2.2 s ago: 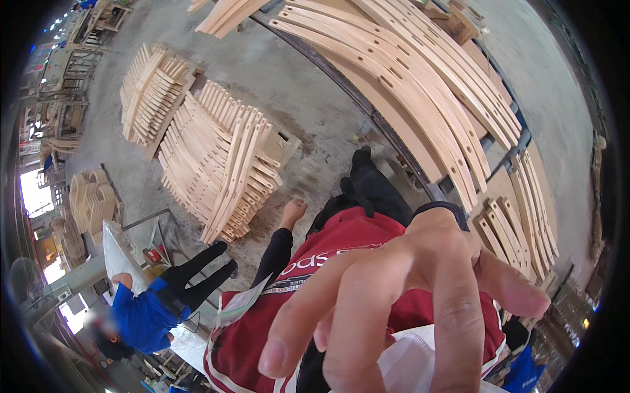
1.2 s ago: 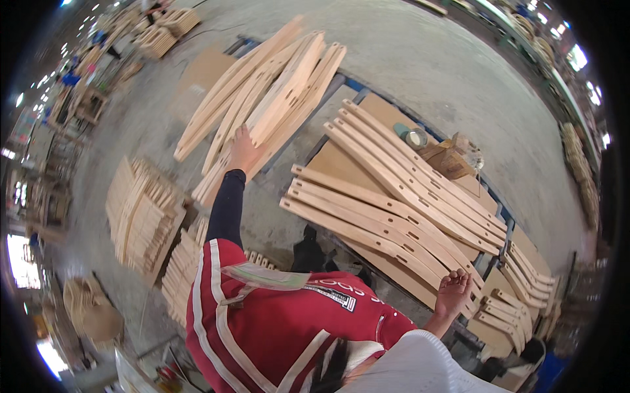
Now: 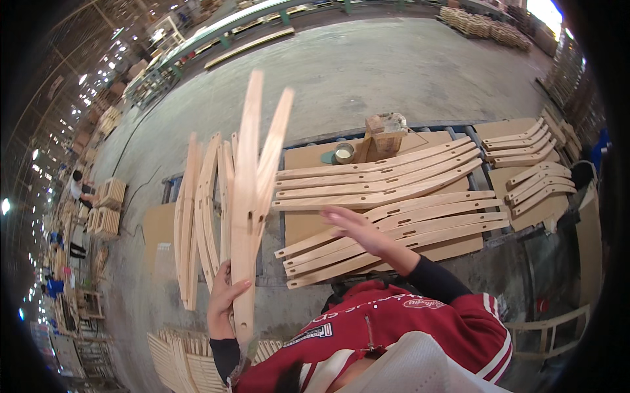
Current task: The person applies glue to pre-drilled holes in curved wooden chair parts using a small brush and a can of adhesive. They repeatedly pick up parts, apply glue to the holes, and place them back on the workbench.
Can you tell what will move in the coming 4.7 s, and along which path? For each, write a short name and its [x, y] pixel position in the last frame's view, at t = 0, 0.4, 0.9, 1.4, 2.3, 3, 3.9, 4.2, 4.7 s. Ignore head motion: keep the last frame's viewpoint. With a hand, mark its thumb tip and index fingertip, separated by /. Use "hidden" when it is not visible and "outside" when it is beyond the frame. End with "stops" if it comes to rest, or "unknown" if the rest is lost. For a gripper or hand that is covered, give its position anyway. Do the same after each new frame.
pair of curved slotted wooden chair parts: [252, 201] [387, 180] [460, 115] [451, 177] [388, 216] [360, 229] [371, 223] stops
pair of curved slotted wooden chair parts: hidden [244, 237] [244, 237] [244, 237] [244, 237] [244, 237] [211, 217] [191, 221] [217, 208]
left hand: [250, 281]/[238, 259] [348, 265]/[315, 207] [434, 141]/[409, 58] [308, 105]/[340, 84] [362, 240]/[351, 213] [277, 252]/[272, 250] [247, 271]/[226, 261] [231, 268]/[219, 261] [220, 309]/[214, 293]
right hand: [337, 214]/[328, 209] [401, 176]/[361, 160] [562, 76]/[537, 45] [456, 182]/[419, 161] [408, 221]/[404, 194] [409, 226]/[405, 194] [392, 229]/[403, 199] [368, 227]/[373, 197] [273, 240]/[286, 216]

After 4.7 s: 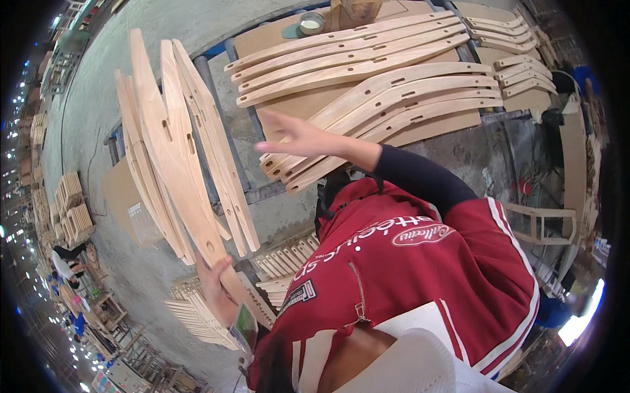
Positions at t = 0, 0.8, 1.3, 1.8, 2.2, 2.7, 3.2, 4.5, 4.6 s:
pair of curved slotted wooden chair parts: [174, 138] hidden hidden [509, 147] [451, 128] [445, 122] [442, 120] [428, 120] [427, 120]
left hand: [227, 257]/[211, 239] [340, 194]/[281, 129] unknown

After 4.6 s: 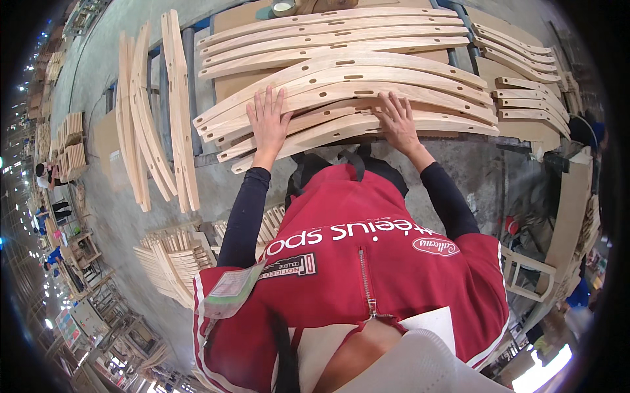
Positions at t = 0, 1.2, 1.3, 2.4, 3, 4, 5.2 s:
pair of curved slotted wooden chair parts: [145, 118] [145, 118] [145, 118] [145, 118] [134, 97] [126, 111] outside
left hand: [292, 112]/[283, 89] [285, 153]/[269, 131] [286, 152]/[271, 129] [182, 141]/[159, 141] [164, 128]/[143, 137] [152, 155]/[149, 156] unknown
right hand: [385, 122]/[376, 112] [389, 128]/[390, 111] [389, 128]/[390, 110] [405, 119]/[422, 102] [408, 138]/[423, 117] [243, 95]/[241, 64] unknown

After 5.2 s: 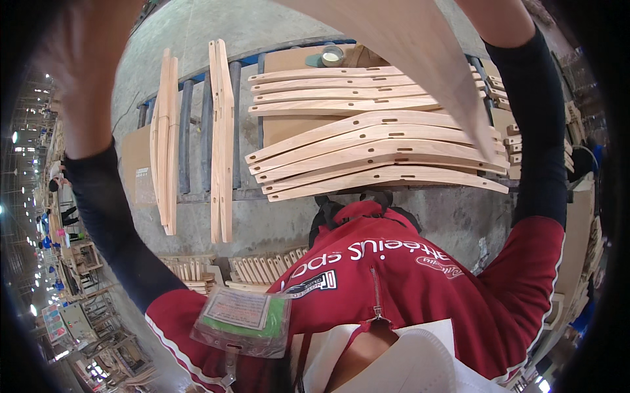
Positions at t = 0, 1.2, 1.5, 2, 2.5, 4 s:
pair of curved slotted wooden chair parts: [404, 34] [383, 105] [375, 100] [360, 102] stops
pair of curved slotted wooden chair parts: [165, 133] [165, 133] [165, 133] [165, 133] [173, 137] [166, 163]
left hand: [133, 0]/outside [369, 115]/[364, 89] [380, 109]/[368, 86] [246, 137]/[229, 129] [180, 192]/[164, 197] [187, 208]/[187, 210]
right hand: outside [406, 100]/[407, 87] [406, 98]/[406, 83] [417, 104]/[420, 91] [394, 110]/[396, 93] [230, 149]/[231, 141]

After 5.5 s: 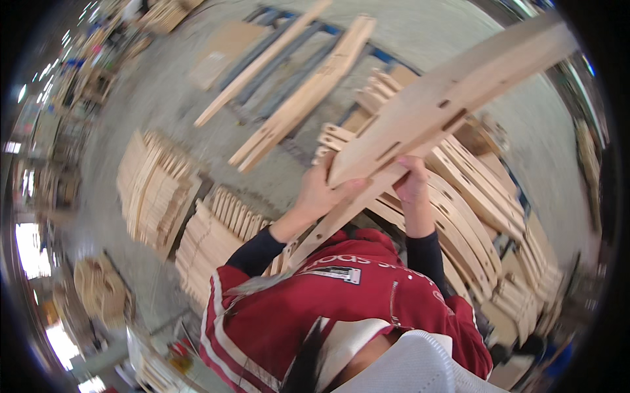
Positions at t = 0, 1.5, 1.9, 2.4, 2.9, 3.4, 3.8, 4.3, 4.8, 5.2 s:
pair of curved slotted wooden chair parts: [394, 136] [470, 225] [525, 248] [546, 280] [554, 237] [475, 158] [471, 151] [467, 149] [463, 149] [461, 155]
left hand: [359, 182]/[341, 157] [423, 247]/[434, 208] [478, 270]/[500, 223] unknown
right hand: [395, 158]/[388, 135] [479, 242]/[478, 202] [541, 271]/[544, 248] unknown

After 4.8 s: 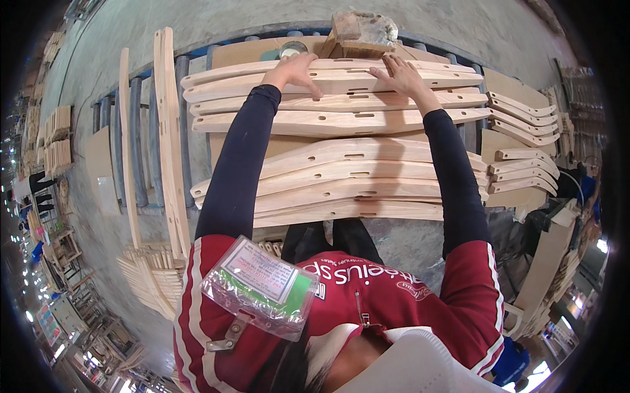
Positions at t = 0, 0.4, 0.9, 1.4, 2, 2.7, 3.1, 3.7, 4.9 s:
single curved slotted wooden chair part: [173, 133] [173, 133] [173, 133] [173, 133] [173, 133] [166, 143] [174, 131] [150, 167] [354, 252]
left hand: [318, 96]/[314, 60] [333, 99]/[316, 66] [344, 89]/[325, 65] [337, 77]/[320, 50] [227, 232]/[220, 230] [188, 172]/[173, 166] [194, 164]/[182, 159] [161, 199]/[150, 184] [248, 229]/[243, 221]
right hand: [371, 72]/[386, 56] [370, 88]/[390, 65] [374, 86]/[385, 65] [396, 85]/[403, 65] [450, 175]/[456, 160] [408, 219]/[419, 201] [396, 255]/[404, 242] [324, 245]/[322, 233] [395, 244]/[386, 220]

